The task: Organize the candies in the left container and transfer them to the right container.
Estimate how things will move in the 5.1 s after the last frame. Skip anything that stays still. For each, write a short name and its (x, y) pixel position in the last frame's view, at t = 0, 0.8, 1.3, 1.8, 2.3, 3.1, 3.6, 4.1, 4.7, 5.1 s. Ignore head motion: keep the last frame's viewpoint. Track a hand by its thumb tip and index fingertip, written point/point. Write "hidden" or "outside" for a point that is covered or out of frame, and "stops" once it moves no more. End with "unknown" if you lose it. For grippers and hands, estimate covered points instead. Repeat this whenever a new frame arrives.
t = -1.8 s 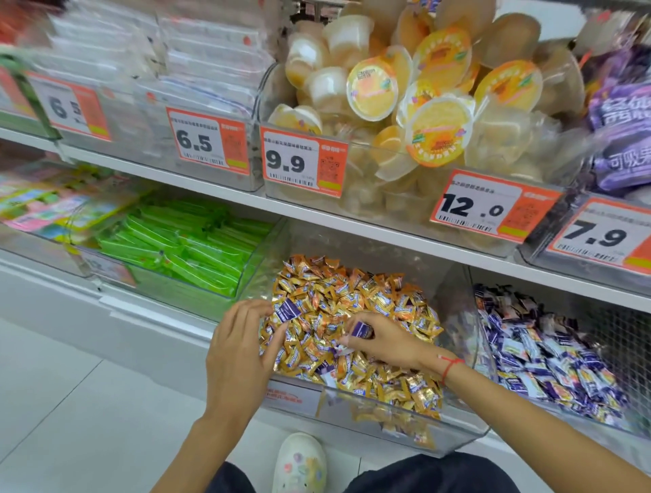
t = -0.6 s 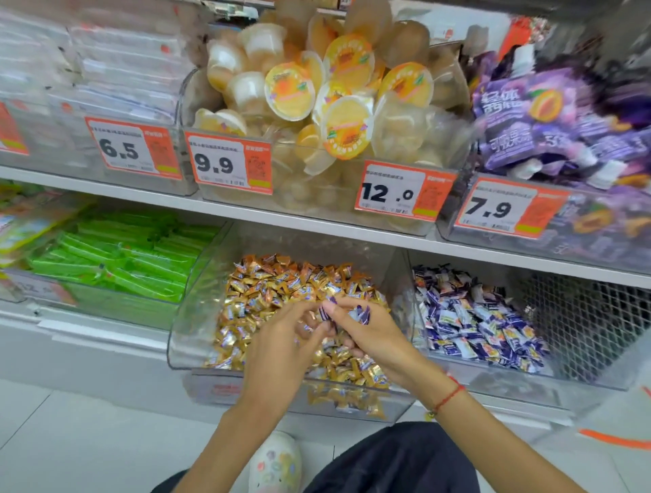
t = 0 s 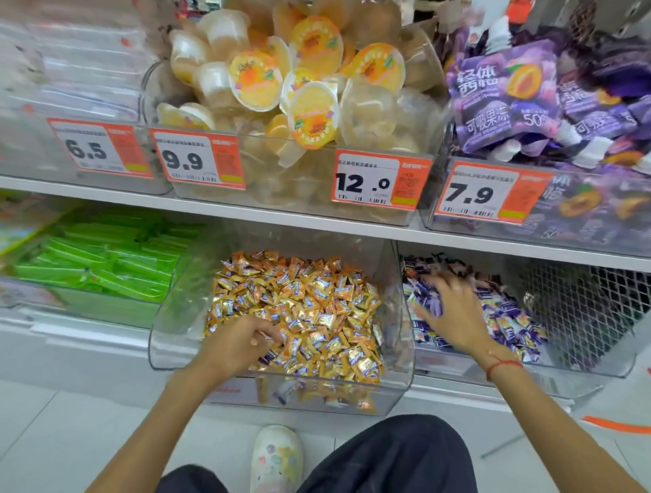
purple wrapped candy: hidden (264, 358) (276, 321) (271, 321) hidden hidden hidden hidden hidden hidden
purple wrapped candy: hidden hidden hidden hidden hidden hidden hidden (335, 400) (334, 393) (344, 319)
left hand: (268, 343)/(282, 346) (225, 335)/(237, 328) (183, 326)/(160, 294) (182, 328)/(165, 294) (182, 330)/(161, 297) (305, 343)/(325, 318) unknown
right hand: (410, 293)/(427, 282) (289, 374)/(299, 342) (274, 332)/(265, 324) (259, 330)/(261, 329) (421, 292)/(432, 286) (394, 331)/(373, 312) (391, 329)/(374, 318) (391, 326)/(374, 318) (392, 327)/(376, 317) (370, 318)/(370, 316)

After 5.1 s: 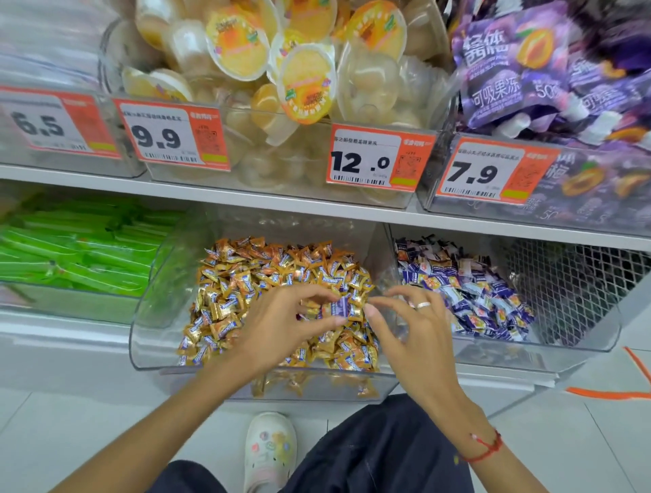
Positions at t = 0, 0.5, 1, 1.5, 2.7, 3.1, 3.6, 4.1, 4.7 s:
purple wrapped candy: (341, 307) (470, 305) (433, 310) hidden hidden hidden hidden hidden hidden
purple wrapped candy: hidden (371, 320) (362, 303) (460, 265) hidden hidden hidden hidden hidden
purple wrapped candy: hidden hidden hidden hidden (313, 300) (343, 315) hidden hidden hidden
left hand: (348, 319)/(343, 300) (366, 318)/(381, 305) (354, 313)/(359, 312) (242, 291)/(261, 283) (307, 306)/(306, 280) (330, 319)/(327, 287) (245, 306)/(256, 298) (242, 339)/(227, 348) (232, 343)/(220, 364)
right hand: (369, 305)/(366, 303) (452, 290)/(451, 296) (402, 292)/(404, 302) (454, 265)/(455, 263) (324, 294)/(321, 289) (336, 308)/(329, 284) (432, 292)/(437, 280) (293, 319)/(277, 312) (273, 337)/(281, 332)

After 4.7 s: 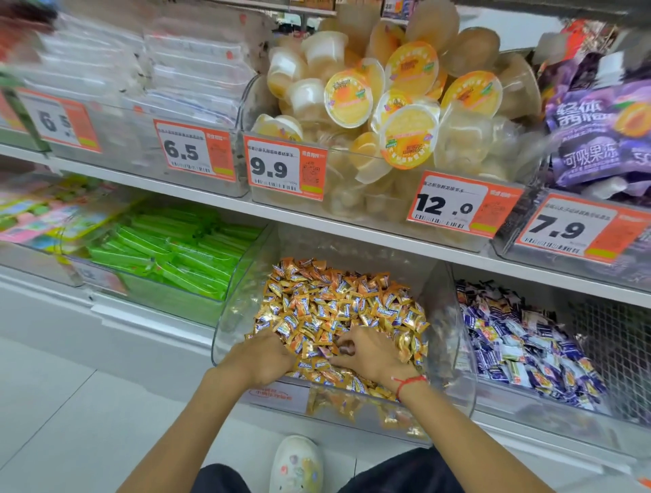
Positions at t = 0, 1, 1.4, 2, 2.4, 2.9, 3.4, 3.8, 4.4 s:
purple and white wrapped candy: hidden (335, 356) (382, 322) hidden hidden hidden hidden hidden hidden
purple and white wrapped candy: hidden hidden hidden hidden hidden (325, 351) (325, 351) (329, 366) (312, 314)
purple and white wrapped candy: hidden hidden hidden hidden hidden (348, 383) (348, 383) (348, 383) (338, 360)
purple wrapped candy: hidden hidden hidden hidden hidden hidden (346, 294) (381, 319) hidden
left hand: (291, 357)/(275, 375) (336, 358)/(325, 348) (337, 319)/(341, 321) (292, 332)/(290, 316) (289, 331)/(285, 314) (297, 294)/(304, 277) (306, 340)/(313, 322) (328, 375)/(333, 354) (313, 320)/(306, 309)
right hand: (326, 358)/(334, 354) (345, 363)/(340, 349) (379, 329)/(381, 320) (408, 293)/(400, 282) (345, 319)/(364, 324) (326, 353)/(316, 375) (341, 297)/(343, 289) (353, 325)/(385, 325) (337, 367)/(332, 346)

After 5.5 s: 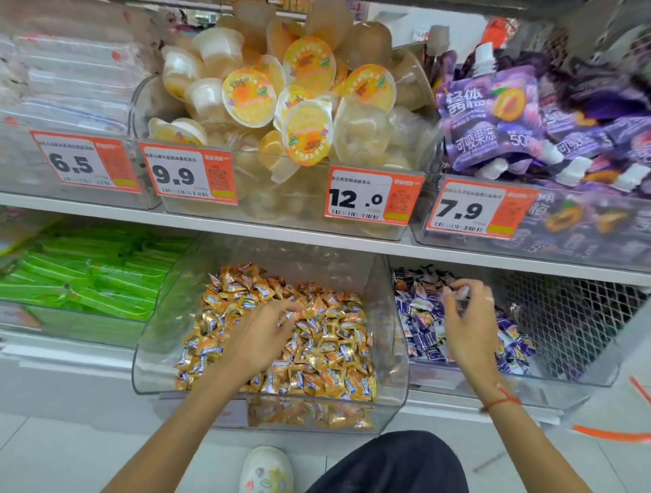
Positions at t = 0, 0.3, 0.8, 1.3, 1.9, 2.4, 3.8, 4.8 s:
purple wrapped candy: hidden hidden hidden hidden hidden hidden (301, 349) (278, 295)
left hand: (295, 313)/(304, 302) (307, 321)/(310, 292) (264, 349)/(267, 339) (231, 312)/(233, 293) (258, 347)/(265, 342) (241, 338)/(247, 332) (244, 336)/(257, 329) (239, 346)/(236, 338)
right hand: (446, 287)/(450, 290) (427, 299)/(433, 278) (326, 332)/(347, 328) (259, 354)/(253, 328) (336, 319)/(324, 301) (272, 303)/(279, 297) (293, 354)/(284, 341) (293, 304)/(298, 328)

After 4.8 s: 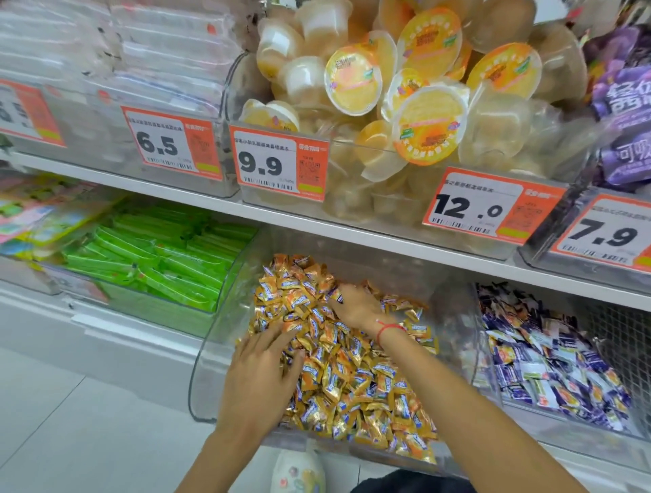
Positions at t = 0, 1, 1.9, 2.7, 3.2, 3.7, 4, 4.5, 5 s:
purple wrapped candy: (338, 298) (466, 341) hidden hidden hidden hidden hidden hidden hidden
purple wrapped candy: hidden hidden hidden (335, 314) (310, 319) (381, 293) hidden hidden hidden
purple wrapped candy: hidden hidden hidden hidden hidden hidden hidden (340, 307) (519, 319)
left hand: (302, 352)/(295, 340) (425, 329)/(432, 324) (236, 299)/(238, 276) (234, 301)/(236, 279) (235, 298)/(237, 276) (294, 297)/(314, 275) (342, 326)/(342, 314) (338, 319)/(337, 314) (266, 307)/(270, 287)
right hand: (353, 310)/(356, 336) (437, 336)/(433, 337) (317, 286)/(332, 281) (343, 349)/(345, 358) (310, 319)/(307, 314) (374, 297)/(373, 292) (371, 311)/(372, 299) (354, 304)/(347, 308) (511, 315)/(502, 316)

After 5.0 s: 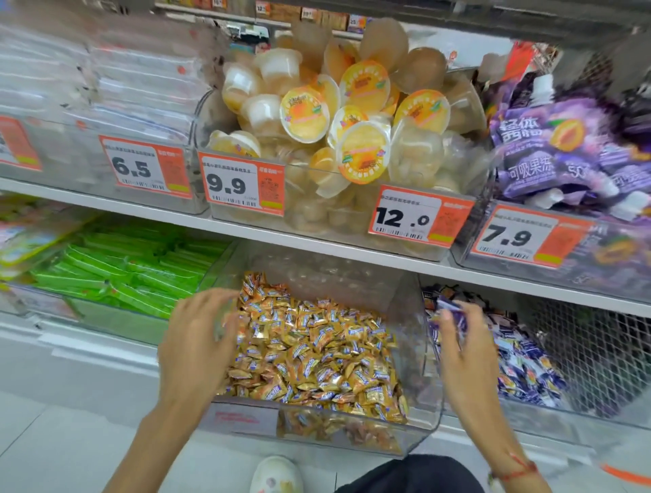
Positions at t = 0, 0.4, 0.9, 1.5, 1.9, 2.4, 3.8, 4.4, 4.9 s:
purple wrapped candy: hidden hidden hidden hidden hidden (285, 320) (308, 319) (337, 302) (335, 314)
left hand: (235, 313)/(238, 294) (203, 309)/(203, 289) (202, 306)/(210, 286) (201, 307)/(208, 289) (201, 307)/(208, 288) (203, 307)/(210, 287) (276, 345)/(274, 337) (279, 328)/(282, 325) (277, 337)/(279, 331)
right hand: (443, 307)/(439, 309) (438, 317)/(440, 303) (237, 291)/(249, 279) (309, 365)/(299, 357) (285, 304)/(270, 302) (279, 328)/(282, 322) (305, 321)/(286, 321) (318, 299)/(319, 305) (319, 297)/(306, 298)

